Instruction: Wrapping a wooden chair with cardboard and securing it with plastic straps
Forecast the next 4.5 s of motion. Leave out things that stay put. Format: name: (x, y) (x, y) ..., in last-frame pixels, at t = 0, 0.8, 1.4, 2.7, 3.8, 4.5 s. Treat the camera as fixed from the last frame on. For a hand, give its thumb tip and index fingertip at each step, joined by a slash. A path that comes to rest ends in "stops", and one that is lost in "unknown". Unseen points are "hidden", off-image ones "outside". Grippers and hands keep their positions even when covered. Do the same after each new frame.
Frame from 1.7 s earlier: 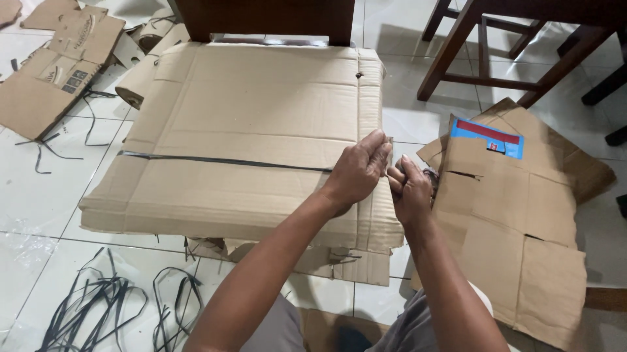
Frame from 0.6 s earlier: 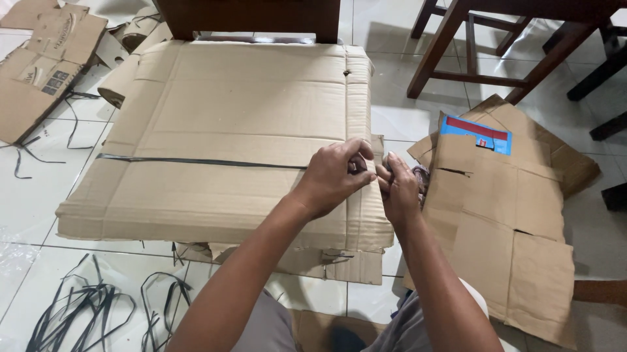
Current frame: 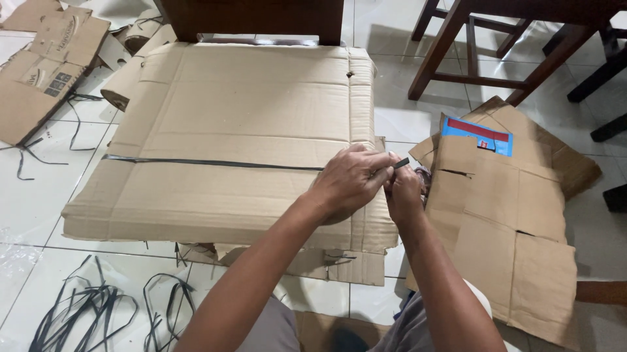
left hand: (392, 169)/(388, 174) (390, 168)/(380, 176) (387, 167)/(379, 179) (387, 164)/(377, 176) (378, 174)/(373, 174) (379, 172)/(378, 175)
right hand: (386, 170)/(384, 158) (408, 150)/(405, 169) (393, 186)/(388, 180) (382, 190)/(383, 186) (383, 188)/(381, 184) (390, 183)/(383, 182)

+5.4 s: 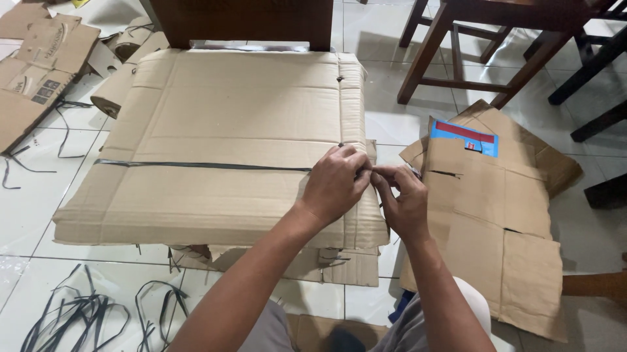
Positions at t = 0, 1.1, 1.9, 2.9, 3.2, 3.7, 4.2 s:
left hand: (367, 171)/(366, 171) (367, 177)/(362, 176) (362, 171)/(359, 170) (366, 173)/(362, 169) (365, 174)/(364, 165) (335, 247)/(340, 191) (319, 218)/(331, 195)
right hand: (371, 173)/(372, 169) (381, 172)/(374, 178) (378, 183)/(376, 190) (383, 198)/(377, 190) (385, 204)/(381, 192) (358, 234)/(359, 203) (348, 231)/(349, 206)

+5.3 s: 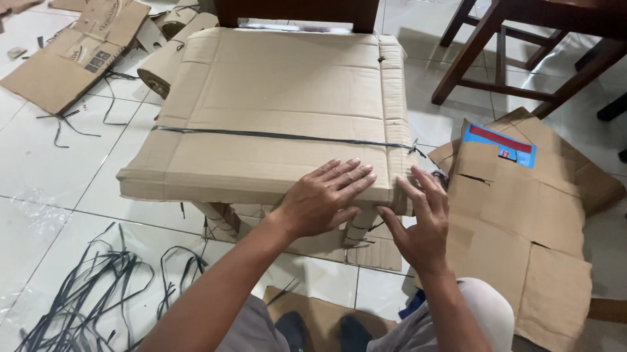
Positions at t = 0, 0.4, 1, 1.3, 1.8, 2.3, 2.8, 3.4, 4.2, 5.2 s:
short black plastic strap: hidden hidden hidden hidden (129, 340) (136, 346) (180, 341) (258, 270) (261, 276) (238, 263)
left hand: (360, 208)/(373, 176) (331, 208)/(334, 190) (225, 240)/(225, 237) (181, 277)/(183, 267) (198, 319)/(193, 314) (202, 313)/(197, 309) (248, 300)/(244, 298) (194, 293)/(205, 295) (214, 299)/(213, 300) (166, 323)/(162, 319)
right hand: (376, 207)/(398, 178) (343, 231)/(345, 221) (241, 261)/(244, 260) (216, 291)/(213, 287) (238, 299)/(235, 290) (254, 309)/(251, 301) (246, 272)/(247, 277) (324, 209)/(319, 212) (287, 231)/(281, 237) (253, 265)/(255, 269)

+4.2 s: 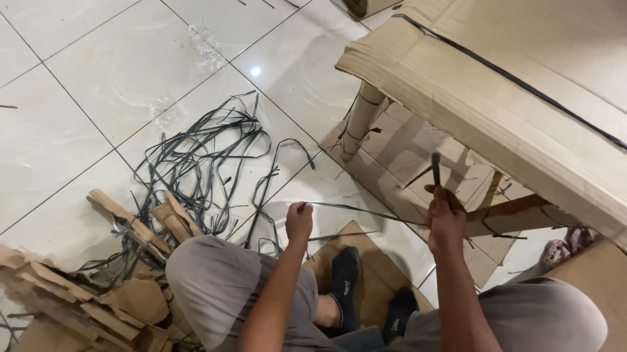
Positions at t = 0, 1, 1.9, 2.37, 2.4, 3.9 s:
short black plastic strap: (372, 212) (357, 189) (338, 202) (335, 207) (335, 207) (344, 204)
long black plastic strap: hidden (229, 191) (229, 191) (223, 199) (224, 199) (309, 188)
left hand: (311, 205)/(306, 205) (270, 199)/(269, 194) (272, 219)/(270, 218) (243, 218)/(235, 219) (244, 219)/(235, 220) (327, 227)/(331, 224)
right hand: (439, 189)/(427, 191) (372, 199)/(369, 204) (339, 231)/(337, 230) (333, 250)/(331, 247) (333, 249)/(331, 246) (398, 193)/(393, 187)

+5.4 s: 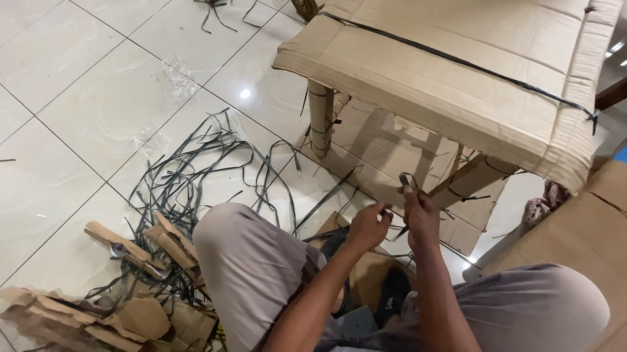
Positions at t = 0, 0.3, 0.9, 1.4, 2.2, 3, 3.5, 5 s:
long black plastic strap: (400, 200) (375, 171) (371, 163) (352, 150) (349, 133) (389, 156) (387, 173) (402, 188)
left hand: (390, 216)/(390, 209) (380, 171)/(379, 171) (306, 120)/(305, 122) (305, 90)/(311, 99) (282, 94)/(287, 95) (369, 138)/(372, 143) (451, 190)/(440, 196) (465, 188)/(463, 187)
right hand: (409, 189)/(400, 192) (386, 182)/(382, 189) (385, 154)/(380, 149) (341, 126)/(338, 129) (354, 159)/(347, 152) (425, 192)/(422, 193) (455, 201)/(452, 202) (483, 206)/(487, 206)

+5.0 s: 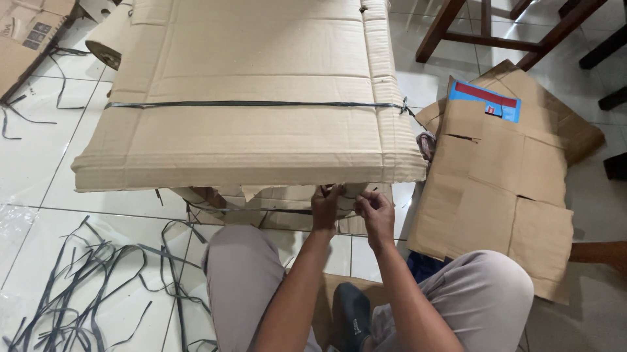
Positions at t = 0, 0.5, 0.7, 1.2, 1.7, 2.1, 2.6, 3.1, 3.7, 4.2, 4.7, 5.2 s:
long black plastic strap: (289, 210) (287, 188) (306, 191) (337, 211) (283, 191) (279, 198) (280, 204) (429, 98) (433, 64) (114, 69) (210, 53) (261, 42)
left hand: (339, 185)/(338, 185) (320, 187)/(322, 194) (316, 192)/(316, 193) (333, 185)/(329, 191) (342, 176)/(335, 178) (346, 181)/(340, 181) (326, 191)/(329, 192) (248, 194)/(238, 184) (129, 181)/(125, 171) (104, 28)/(110, 23) (307, 34)/(312, 39) (354, 40)/(352, 45)
right hand: (358, 196)/(362, 193) (359, 199)/(362, 197) (357, 201)/(360, 200) (357, 208)/(359, 209) (385, 176)/(387, 175) (395, 157)/(394, 156) (399, 141)/(396, 141) (422, 100)/(424, 104) (422, 75)/(428, 77) (415, 75)/(420, 78) (413, 73)/(415, 74) (412, 70)/(411, 75)

